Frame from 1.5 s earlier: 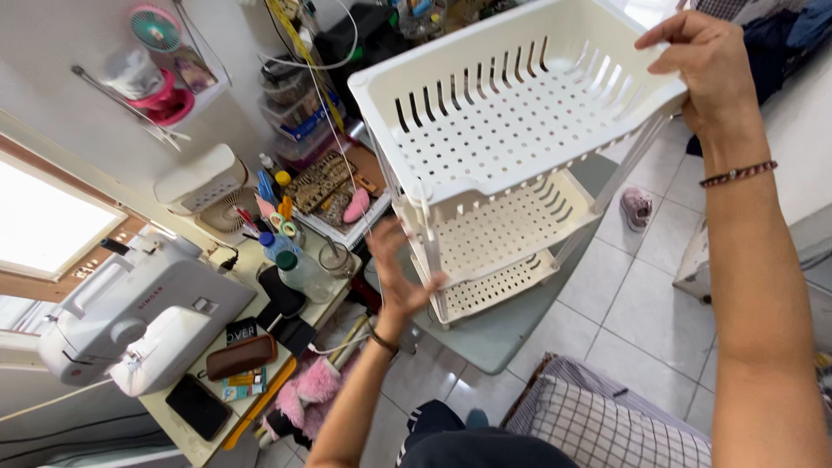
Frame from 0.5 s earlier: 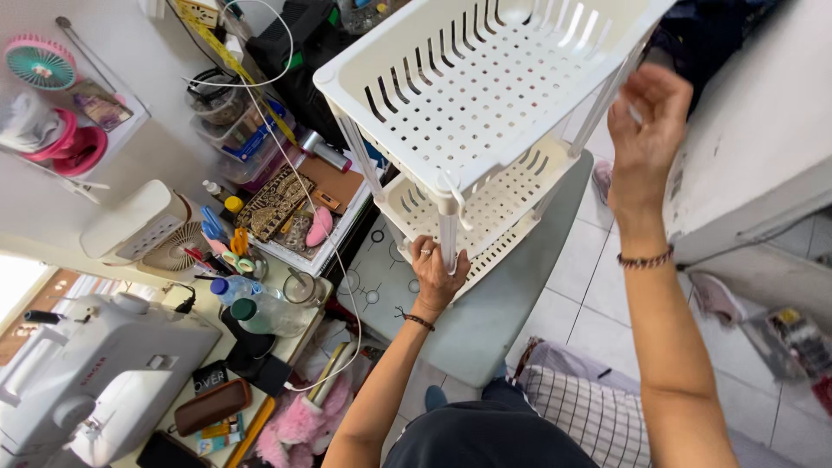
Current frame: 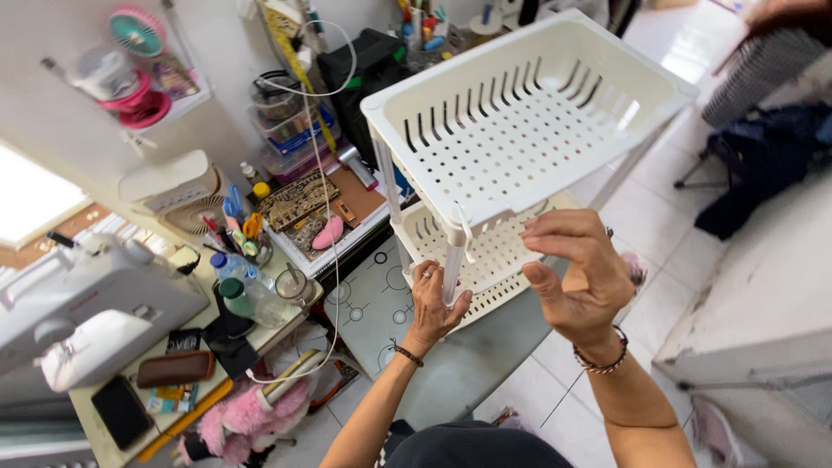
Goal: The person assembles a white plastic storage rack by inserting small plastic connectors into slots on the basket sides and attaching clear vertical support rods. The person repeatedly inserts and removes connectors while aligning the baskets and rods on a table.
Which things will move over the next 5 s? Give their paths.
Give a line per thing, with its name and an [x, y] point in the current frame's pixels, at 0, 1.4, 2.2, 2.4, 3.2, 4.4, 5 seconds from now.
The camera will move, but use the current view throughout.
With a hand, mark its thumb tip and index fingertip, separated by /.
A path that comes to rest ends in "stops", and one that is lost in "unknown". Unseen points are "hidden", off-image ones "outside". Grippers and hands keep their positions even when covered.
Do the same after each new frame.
white three-tier plastic storage rack: [501, 214] [483, 190] [496, 202] [491, 211] [508, 202] [489, 182] [524, 169]
small white plastic hook: [463, 221] hidden [428, 380] [420, 370] [404, 339] [404, 339] hidden
left hand: [471, 288]/[454, 277] [484, 258]/[456, 243] [485, 251]/[456, 230] [471, 245]/[441, 226] [454, 234]/[433, 224] [463, 234]/[446, 221] [454, 229]/[450, 226]
right hand: [519, 260]/[534, 238] [484, 234]/[466, 212] [427, 380]/[427, 374] [420, 364]/[422, 361] [449, 333]/[445, 325] [406, 212]/[449, 199] [447, 208]/[474, 183]

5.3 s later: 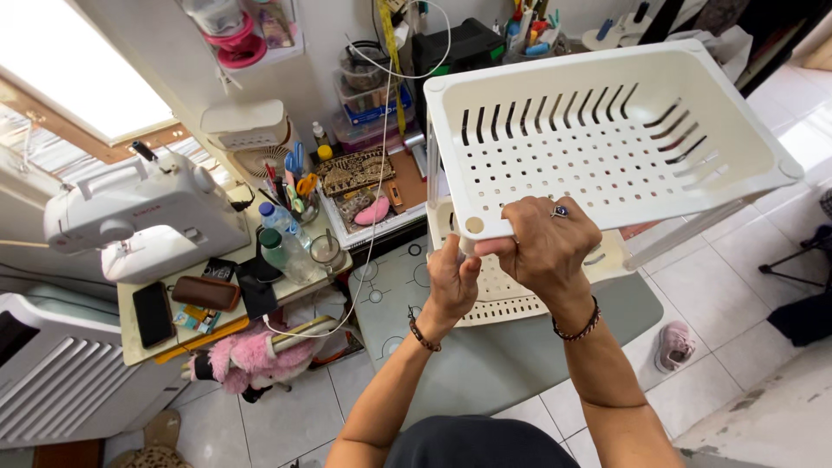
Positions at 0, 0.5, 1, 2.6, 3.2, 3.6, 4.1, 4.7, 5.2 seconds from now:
white three-tier plastic storage rack: [566, 208] [576, 212] [567, 208] [592, 256] [552, 279] [545, 284] [536, 286] [539, 285] [522, 283]
left hand: [478, 260]/[470, 254] [496, 261]/[474, 236] [506, 273]/[487, 236] [435, 257]/[428, 250] [429, 271]/[425, 265] [436, 275]/[424, 269] [415, 400]/[399, 385] [416, 387]/[404, 379] [410, 386]/[397, 394]
right hand: [473, 242]/[514, 221] [437, 230]/[502, 230] [468, 231]/[518, 246] outside/[826, 217] [752, 247]/[735, 251] [735, 245]/[714, 242] [547, 325]/[554, 301] [464, 379]/[490, 358] [461, 376]/[484, 356]

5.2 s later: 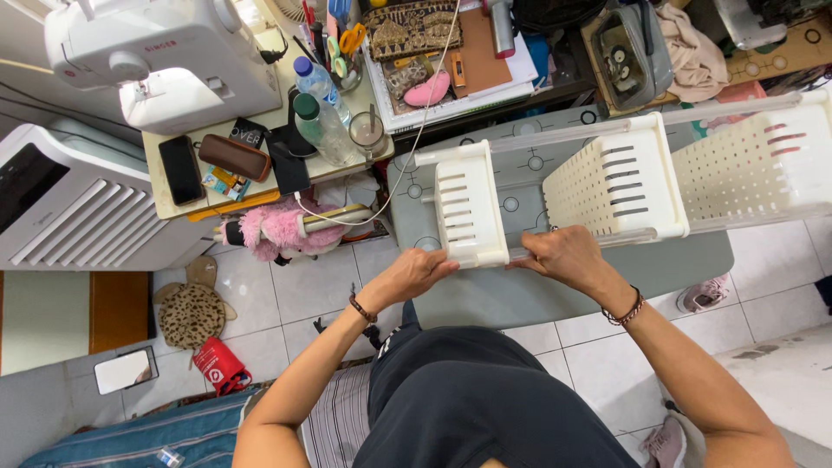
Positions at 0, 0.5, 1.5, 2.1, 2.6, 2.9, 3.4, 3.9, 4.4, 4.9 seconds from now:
white three-tier plastic storage rack: [615, 185] [608, 172] [612, 178] [622, 185] [623, 190] [623, 195] [625, 182] [598, 190] [601, 178] [579, 174]
short clear plastic rack leg: hidden hidden hidden hidden hidden hidden [467, 275] [481, 315] [468, 306] [478, 301]
left hand: [456, 265]/[439, 269] [452, 262]/[437, 278] [470, 270]/[445, 264] [477, 273]/[450, 270] [475, 270]/[448, 269] [468, 268]/[440, 259] [412, 217]/[400, 230] [512, 246]/[510, 214] [531, 253]/[499, 254] [533, 242]/[500, 250]
right hand: [510, 267]/[541, 253] [510, 256]/[535, 246] [521, 246]/[529, 244] [525, 249]/[533, 258] [526, 246]/[532, 255] [520, 257]/[529, 262] [540, 246]/[541, 254] [549, 261]/[549, 260] [486, 300]/[458, 303] [486, 295]/[462, 299]

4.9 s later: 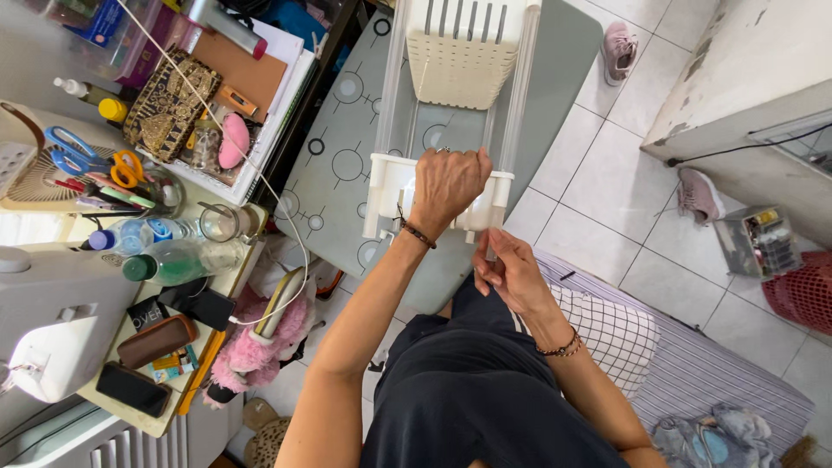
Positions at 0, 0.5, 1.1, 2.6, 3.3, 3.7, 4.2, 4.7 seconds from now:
white three-tier plastic storage rack: [462, 55] [469, 37] [463, 42] [457, 61] [459, 54] [455, 53] [452, 62] [452, 69]
short clear plastic rack leg: [493, 238] [493, 225] [509, 202] [498, 210] [495, 198] stops
left hand: [483, 148]/[465, 180] [486, 146]/[465, 177] [519, 158]/[483, 158] [511, 153]/[472, 156] stops
right hand: [494, 227]/[479, 249] [488, 227]/[475, 242] [499, 209]/[491, 228] [511, 210]/[484, 220] [497, 203]/[481, 217] [486, 208]/[491, 225] [498, 208]/[478, 218] [496, 207]/[476, 215]

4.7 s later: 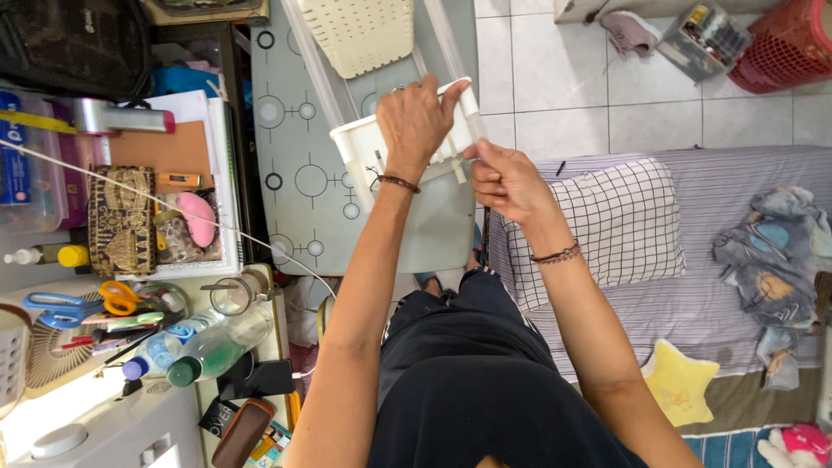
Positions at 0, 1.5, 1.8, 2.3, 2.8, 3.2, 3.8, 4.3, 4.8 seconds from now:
short clear plastic rack leg: [476, 131] [477, 142] [470, 169] [429, 213] [423, 219] [417, 225] stops
left hand: [466, 81]/[429, 108] [468, 82]/[429, 110] [468, 77]/[432, 105] [470, 82]/[431, 110] [450, 99]/[436, 93] [423, 122]/[393, 118] [435, 76]/[406, 100] [437, 69]/[405, 96] [436, 66]/[402, 96]
right hand: [486, 139]/[472, 158] [482, 146]/[475, 166] [467, 188]/[477, 195] [431, 227]/[444, 219] [423, 212]/[404, 227] [389, 191]/[375, 211] [409, 158]/[409, 178] [415, 151]/[404, 173] [409, 151]/[413, 173]

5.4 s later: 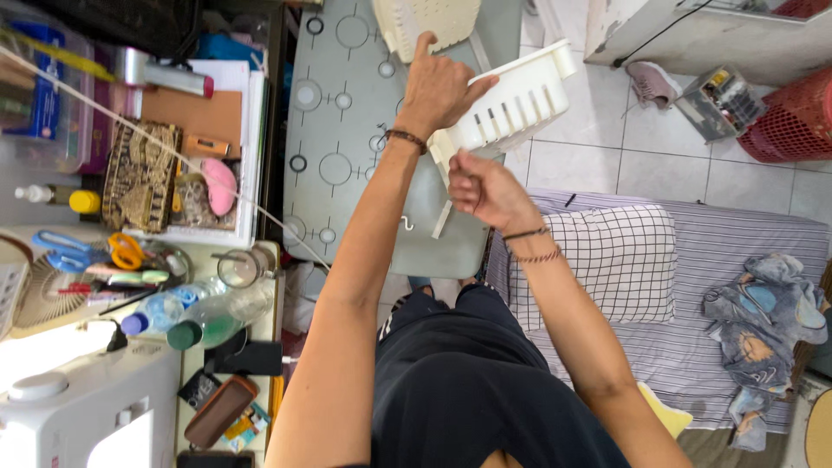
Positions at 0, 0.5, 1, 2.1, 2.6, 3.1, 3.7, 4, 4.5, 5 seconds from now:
white three-tier plastic storage rack: [442, 29] [439, 30] [443, 26] outside outside outside outside outside stops
left hand: [497, 76]/[456, 94] [496, 77]/[455, 97] [472, 68]/[448, 58] [444, 168]/[447, 192] [434, 151]/[426, 181] [491, 95]/[446, 102] [506, 51]/[460, 74] [499, 51]/[455, 73] stops
right hand: [464, 148]/[457, 169] [459, 154]/[452, 172] [486, 140]/[488, 153] [408, 97]/[441, 107] [424, 114]/[450, 117] [448, 177]/[464, 182] [486, 128]/[479, 151] [472, 132]/[469, 153] [466, 138]/[477, 145] [457, 127]/[475, 144]

